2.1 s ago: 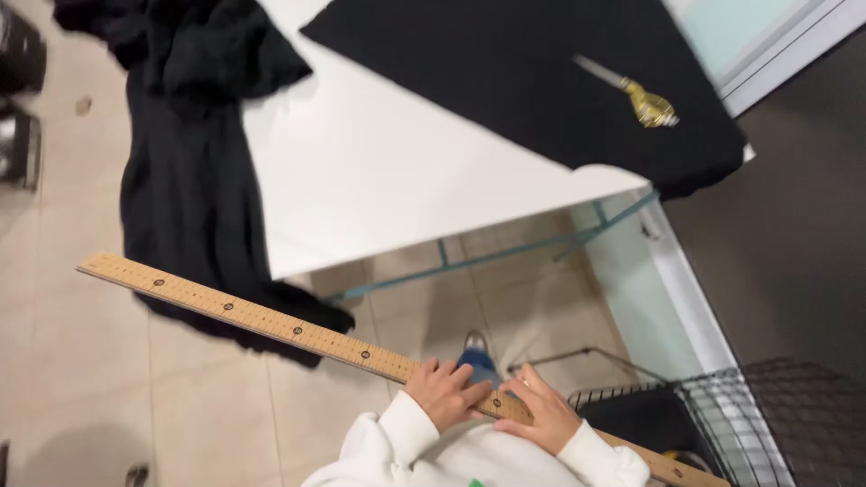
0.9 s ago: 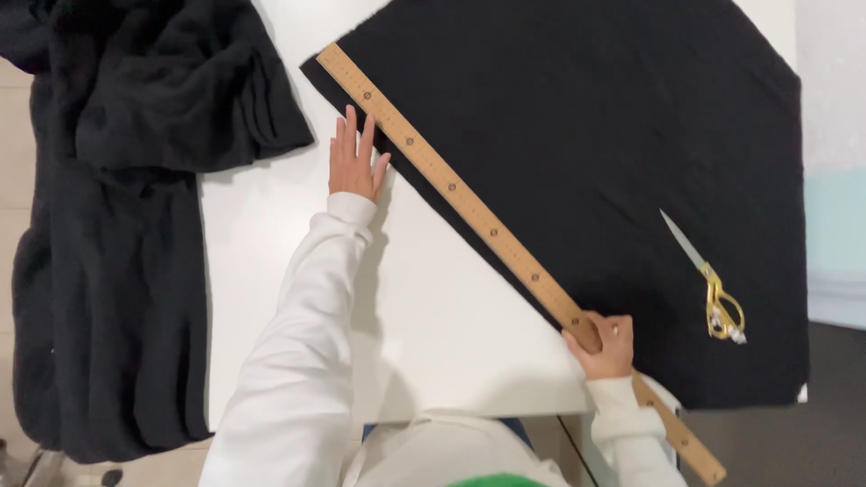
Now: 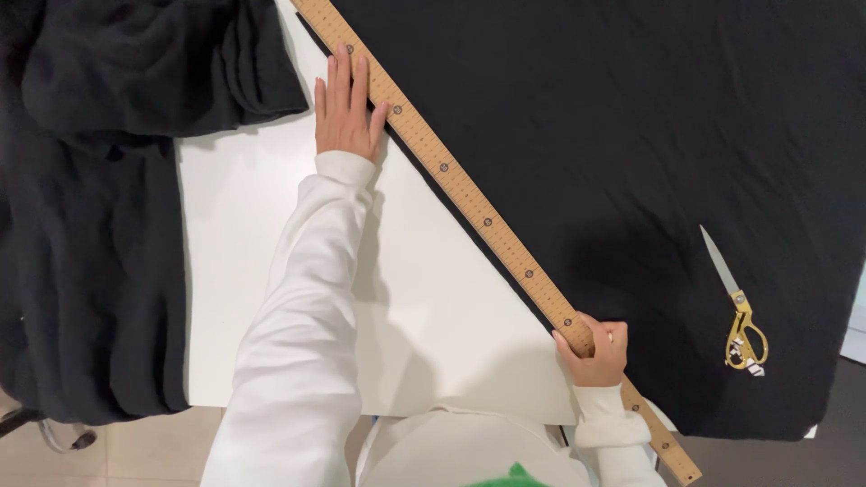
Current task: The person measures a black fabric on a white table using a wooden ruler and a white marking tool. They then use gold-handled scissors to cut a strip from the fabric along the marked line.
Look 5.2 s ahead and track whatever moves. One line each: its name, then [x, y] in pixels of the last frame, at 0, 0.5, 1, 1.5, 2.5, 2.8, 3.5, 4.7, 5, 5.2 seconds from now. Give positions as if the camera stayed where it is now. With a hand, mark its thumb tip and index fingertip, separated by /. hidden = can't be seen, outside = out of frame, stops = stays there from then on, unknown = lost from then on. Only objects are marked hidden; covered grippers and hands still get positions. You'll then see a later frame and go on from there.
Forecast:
long wooden ruler: [509, 248] [507, 261] [460, 275] [477, 289] [482, 283] [481, 281] [483, 276] stops
left hand: [385, 104]/[360, 55] [389, 116]/[363, 70] [318, 164]/[298, 137] [354, 196]/[330, 155] [363, 184]/[341, 145] [367, 180]/[346, 141] [351, 178]/[343, 144] [353, 170]/[330, 145] [361, 162]/[337, 141] [367, 166]/[341, 141]
right hand: [556, 334]/[580, 317] [559, 350]/[585, 331] [617, 424]/[646, 411] [612, 435]/[640, 416] [615, 431]/[644, 414] [608, 429]/[636, 413] [593, 427]/[621, 411] [587, 416]/[616, 407] stops

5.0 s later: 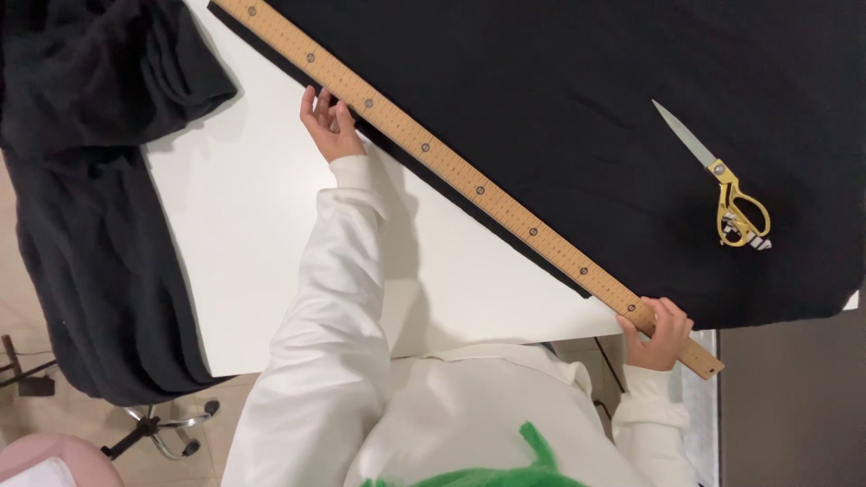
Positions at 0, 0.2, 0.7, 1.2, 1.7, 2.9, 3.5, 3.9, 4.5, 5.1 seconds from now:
long wooden ruler: [480, 191] [475, 193] [477, 183] [477, 182] [476, 185] [452, 179] [467, 190] [453, 183] [461, 148] [463, 141]
white tailor's chalk: hidden hidden hidden hidden hidden hidden hidden [665, 290] [460, 173] [468, 170]
left hand: [339, 103]/[311, 87] [346, 106]/[315, 87] [361, 108]/[314, 81] [361, 109]/[318, 81] [362, 110]/[315, 85] [400, 169]/[392, 144] [468, 237]/[474, 209] [452, 231]/[460, 202] [430, 178]/[449, 147] [436, 179]/[454, 145]
right hand: [615, 314]/[646, 300] [612, 315]/[642, 299] [612, 311]/[643, 296] [613, 309]/[641, 293] [615, 309]/[645, 294] [615, 307]/[643, 290] [624, 310]/[652, 294] [658, 292]/[658, 271] [456, 175]/[458, 167] [463, 172]/[466, 167]

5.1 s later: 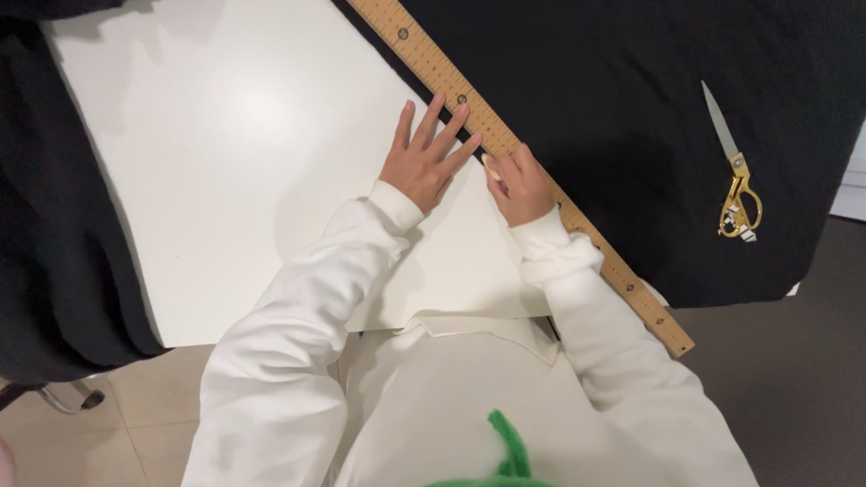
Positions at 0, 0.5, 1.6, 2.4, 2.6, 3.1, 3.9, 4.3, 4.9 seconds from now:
long wooden ruler: [490, 131] [487, 134] [512, 170] [485, 177] [483, 176] [477, 172] [462, 172] [454, 169] [454, 177]
white tailor's chalk: [491, 168] [507, 186] [545, 237] [516, 238] [526, 247] [551, 267] [568, 285] [616, 285] [644, 298]
left hand: [446, 168]/[480, 135] [456, 188]/[490, 166] [497, 211]/[504, 202] [476, 236]/[497, 230] [481, 236]/[495, 229] [486, 252]/[514, 242] [507, 276]/[531, 264] stops
right hand: [484, 169]/[491, 165] [505, 193]/[507, 185] [540, 237]/[546, 233] [520, 248]/[522, 245] [527, 253]/[530, 250] [552, 273]/[557, 269] [568, 291]/[575, 289] [612, 287]/[619, 289] [635, 302]/[625, 289]

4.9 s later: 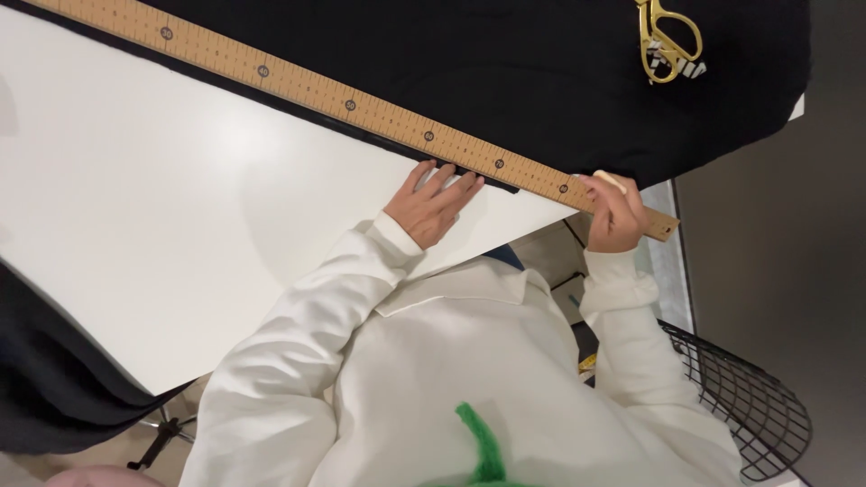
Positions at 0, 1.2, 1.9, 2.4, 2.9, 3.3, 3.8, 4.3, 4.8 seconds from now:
long wooden ruler: [359, 108] [361, 111] [365, 114] [392, 109] [388, 106] [368, 107] [364, 101] [398, 70] [335, 19]
white tailor's chalk: [610, 181] [587, 181] [586, 180] [476, 177] [516, 192] [489, 185] [535, 169] [385, 90] [314, 40]
left hand: [452, 206]/[478, 176] [452, 210]/[478, 181] [390, 157]/[418, 126] [437, 179]/[469, 152] [442, 176]/[464, 150] [456, 182]/[486, 162] [453, 176]/[480, 151] [424, 158]/[437, 122] [427, 135]/[435, 121]
right hand: [602, 189]/[587, 177] [553, 206]/[570, 168] [553, 208]/[570, 174] [480, 183]/[485, 181] [519, 200]/[517, 191] [496, 191]/[499, 192] [537, 174]/[541, 168] [383, 94]/[393, 87] [313, 48]/[321, 40]

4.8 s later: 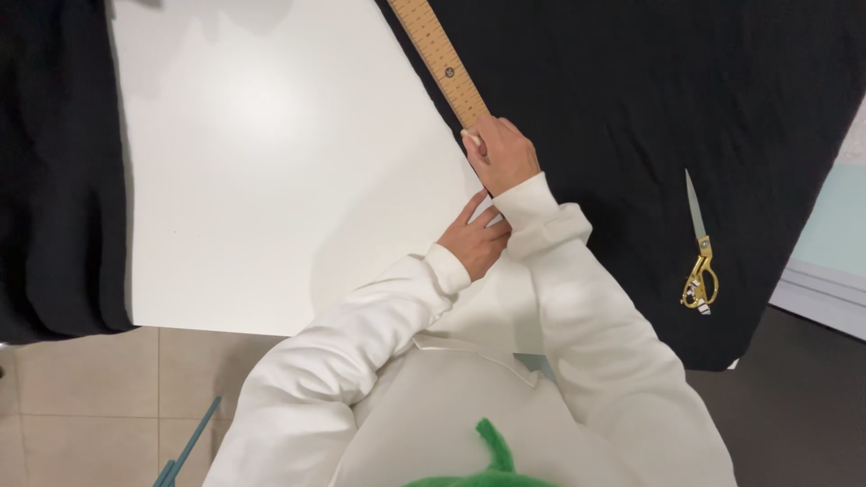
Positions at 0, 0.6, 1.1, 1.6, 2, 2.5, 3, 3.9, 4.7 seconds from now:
long wooden ruler: [476, 122] [492, 136] [485, 99] [500, 117] [487, 93] [501, 111] [505, 140] [510, 147] [519, 153]
white tailor's chalk: [472, 138] [504, 146] [471, 99] [497, 137] [467, 74] outside [437, 28] outside outside
left hand: [495, 243]/[505, 236] [480, 202]/[504, 176] [481, 198]/[503, 171] [485, 199]/[505, 168] [487, 199]/[504, 167] [486, 185]/[507, 155] [477, 153]/[493, 121] [479, 151]/[492, 120] [471, 150]/[489, 120]
right hand: [466, 141]/[478, 141] [497, 144]/[502, 144] [464, 97]/[474, 98] [489, 135]/[502, 141] [459, 73]/[474, 73] outside [427, 30]/[442, 28] outside outside

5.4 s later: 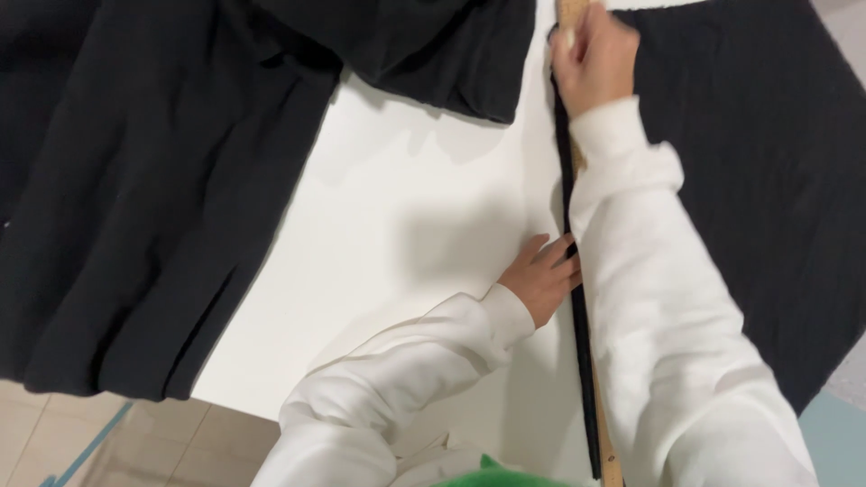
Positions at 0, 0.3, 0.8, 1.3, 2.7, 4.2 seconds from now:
long wooden ruler: [590, 318] [601, 320] [562, 321] [608, 324] [735, 449] [735, 449]
white tailor's chalk: [568, 38] [632, 242] hidden hidden hidden hidden
left hand: [553, 287]/[587, 269] [554, 287]/[593, 268] [533, 302]/[552, 313] [516, 321]/[520, 342] [454, 485]/[489, 484] [487, 409]/[492, 398]
right hand: [560, 31]/[580, 38] [648, 234]/[643, 233] [570, 409]/[588, 404] [587, 385]/[615, 383] [627, 464]/[656, 457] outside

